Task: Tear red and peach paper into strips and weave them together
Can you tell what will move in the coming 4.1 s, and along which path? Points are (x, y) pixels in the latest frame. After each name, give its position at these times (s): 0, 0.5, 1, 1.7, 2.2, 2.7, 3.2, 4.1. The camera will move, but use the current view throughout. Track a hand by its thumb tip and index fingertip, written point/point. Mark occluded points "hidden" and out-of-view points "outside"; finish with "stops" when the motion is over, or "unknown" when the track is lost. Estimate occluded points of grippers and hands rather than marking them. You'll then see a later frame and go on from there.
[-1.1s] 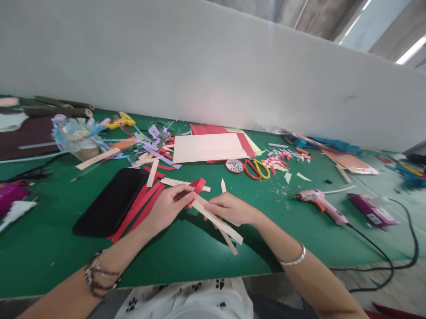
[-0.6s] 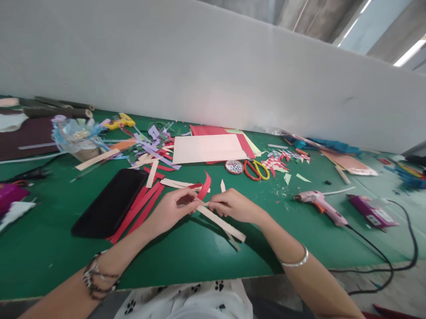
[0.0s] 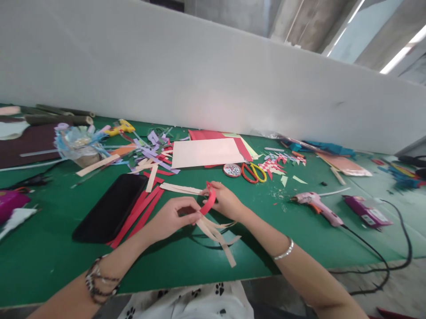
bundle of red and peach paper strips: (202, 215) (200, 212) (197, 204) (197, 205) (198, 203) (202, 219) (202, 216) (201, 212)
peach paper strip: (182, 189) (184, 185) (198, 182) (245, 179) (263, 176) (256, 173) (248, 169) (271, 171)
left hand: (202, 213)/(197, 219) (201, 211)/(197, 215) (195, 200)/(192, 203) (195, 197)/(198, 189) (197, 201)/(195, 206) (199, 216)/(202, 219) (202, 214)/(202, 218) (201, 212)/(198, 213)
right hand: (204, 200)/(202, 197) (203, 190)/(204, 190) (218, 179)/(217, 182) (224, 180)/(224, 178) (227, 179)/(224, 184) (221, 184)/(219, 192) (223, 188)/(223, 186) (234, 181)/(230, 182)

